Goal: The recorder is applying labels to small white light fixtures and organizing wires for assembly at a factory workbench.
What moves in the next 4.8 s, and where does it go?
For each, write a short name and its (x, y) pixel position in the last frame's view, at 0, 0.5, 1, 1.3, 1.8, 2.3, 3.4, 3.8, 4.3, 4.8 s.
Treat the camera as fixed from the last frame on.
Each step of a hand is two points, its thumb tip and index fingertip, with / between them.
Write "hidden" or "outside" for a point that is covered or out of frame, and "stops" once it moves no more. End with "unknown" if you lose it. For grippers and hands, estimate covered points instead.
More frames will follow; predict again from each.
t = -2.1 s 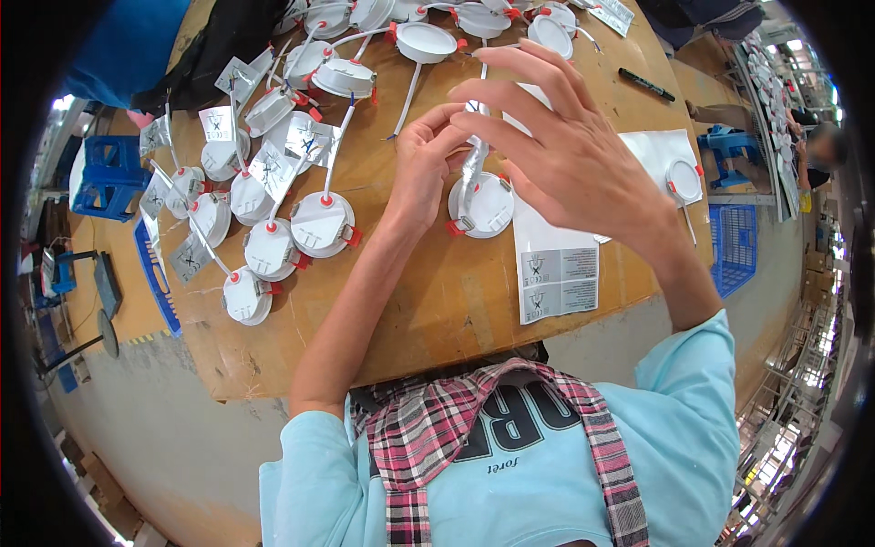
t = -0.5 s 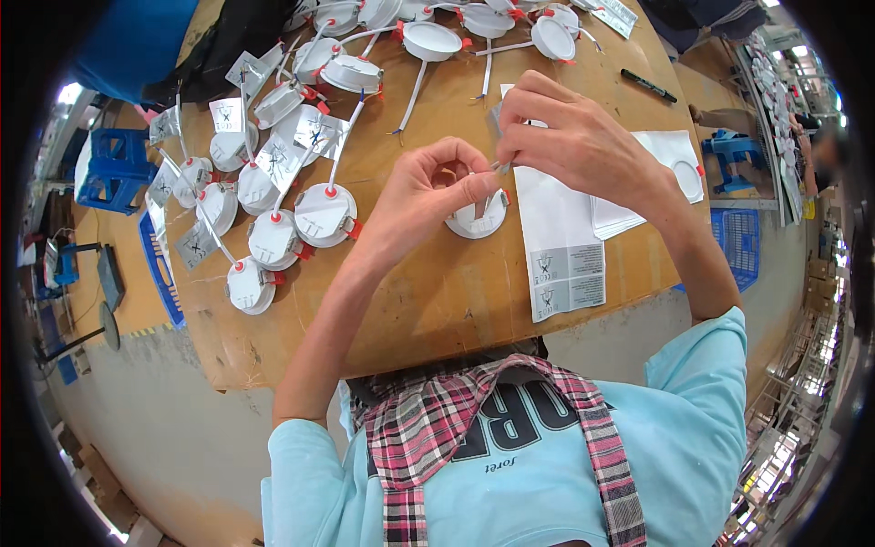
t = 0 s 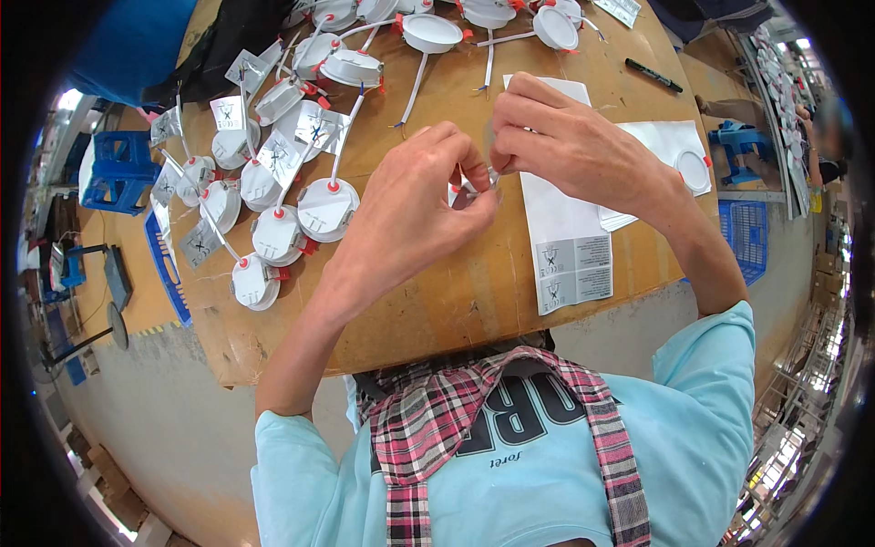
round white downlight with red clips and cable: (468, 200) (449, 198) (446, 204) (448, 207) (451, 211) (451, 209) (471, 200) (464, 208) (478, 209) (481, 207)
silver printed label: (481, 181) (472, 177) (474, 167) (475, 177) (479, 193) (472, 172) (474, 172) (478, 202) (500, 209) (512, 162)
left hand: (487, 190)/(470, 180) (430, 206)/(423, 135) (481, 183)/(473, 176) (490, 187)/(481, 173) (481, 191)/(477, 176) (489, 183)/(479, 175) (428, 154)/(448, 124) (503, 102)/(529, 127) (539, 179)/(553, 179) (507, 134)/(516, 133)
right hand: (526, 159)/(517, 157) (511, 153)/(508, 145) (512, 157)/(499, 136) (475, 153)/(476, 145) (480, 173)/(487, 163) (493, 164)/(494, 153) (505, 172)/(498, 166) (520, 193)/(499, 185) (538, 208)/(517, 194) (538, 185)/(528, 180)

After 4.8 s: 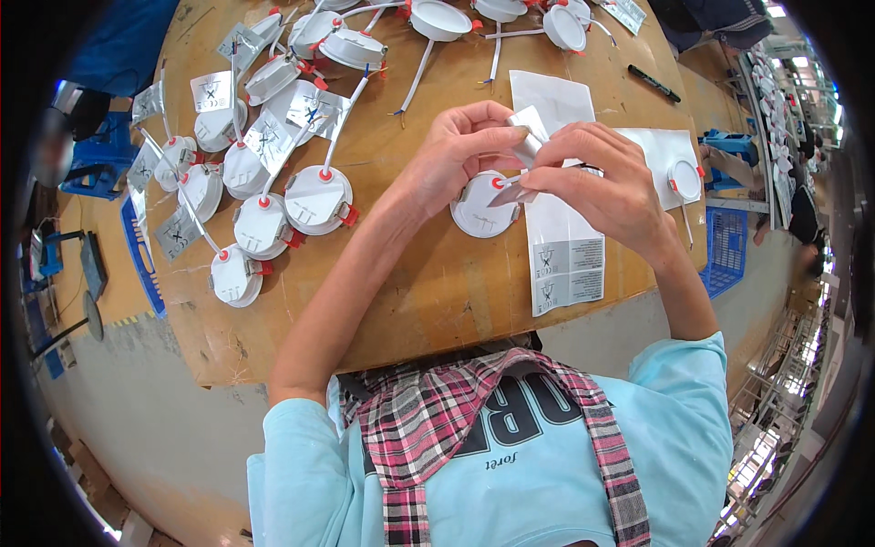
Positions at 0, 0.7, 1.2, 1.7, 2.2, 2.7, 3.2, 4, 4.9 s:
silver printed label: (520, 161) (519, 138) (519, 133) (511, 137) (507, 127) (508, 123) stops
left hand: (515, 131)/(523, 131) (502, 127)/(508, 123) (496, 127)/(505, 112) (486, 122)/(495, 110) (482, 117)/(494, 107) (484, 117)/(493, 105) (485, 118)/(494, 104) (472, 116)/(493, 107) (478, 111)/(499, 103)
right hand: (545, 187)/(538, 182) (548, 147)/(533, 111) (545, 135)/(537, 105) (538, 154)/(526, 123) (537, 128)/(527, 86) (534, 120)/(524, 78) (533, 119)/(524, 78) (530, 123)/(515, 79) (529, 116)/(519, 74)

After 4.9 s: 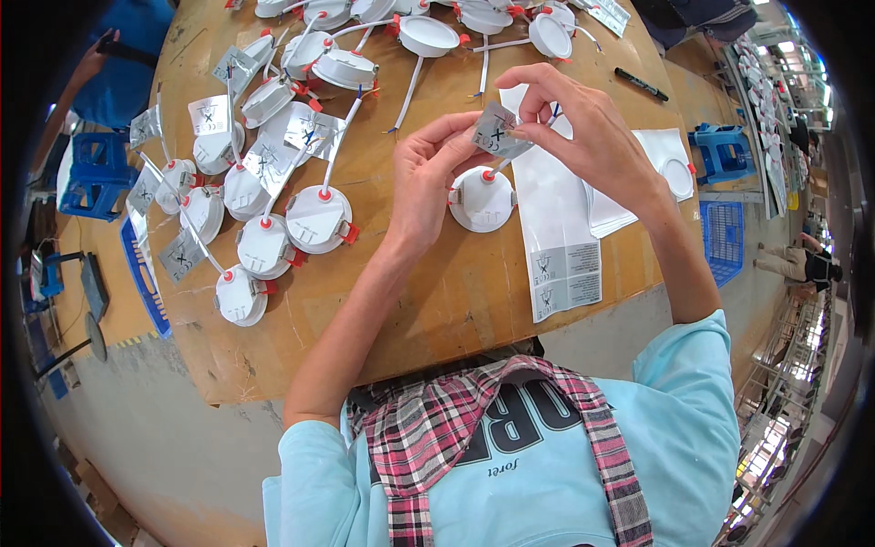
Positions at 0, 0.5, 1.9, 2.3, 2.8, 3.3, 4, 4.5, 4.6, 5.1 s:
round white downlight with red clips and cable: (481, 200) (480, 196) (468, 192) (469, 204) (478, 210) (487, 207) (473, 215) (482, 211) (481, 221) (484, 223)
silver printed label: (499, 131) (498, 125) (470, 115) (469, 116) (473, 124) (483, 125) (478, 122) (488, 130) (488, 137) (498, 148)
left hand: (470, 125)/(490, 116) (481, 119)/(489, 115) (442, 110)/(455, 109) (439, 113)/(448, 108) (446, 112)/(454, 110) (470, 121)/(474, 118) (460, 112)/(461, 109) (463, 114)/(470, 117) (460, 115)/(465, 115) (480, 119)/(478, 126)
right hand: (519, 127)/(507, 87) (519, 126)/(508, 88) (505, 109)/(469, 90) (509, 111)/(479, 86) (511, 117)/(491, 111) (511, 125)/(495, 104) (489, 163)/(498, 124) (498, 158)/(504, 128) (495, 158)/(500, 130) (521, 128)/(519, 130)

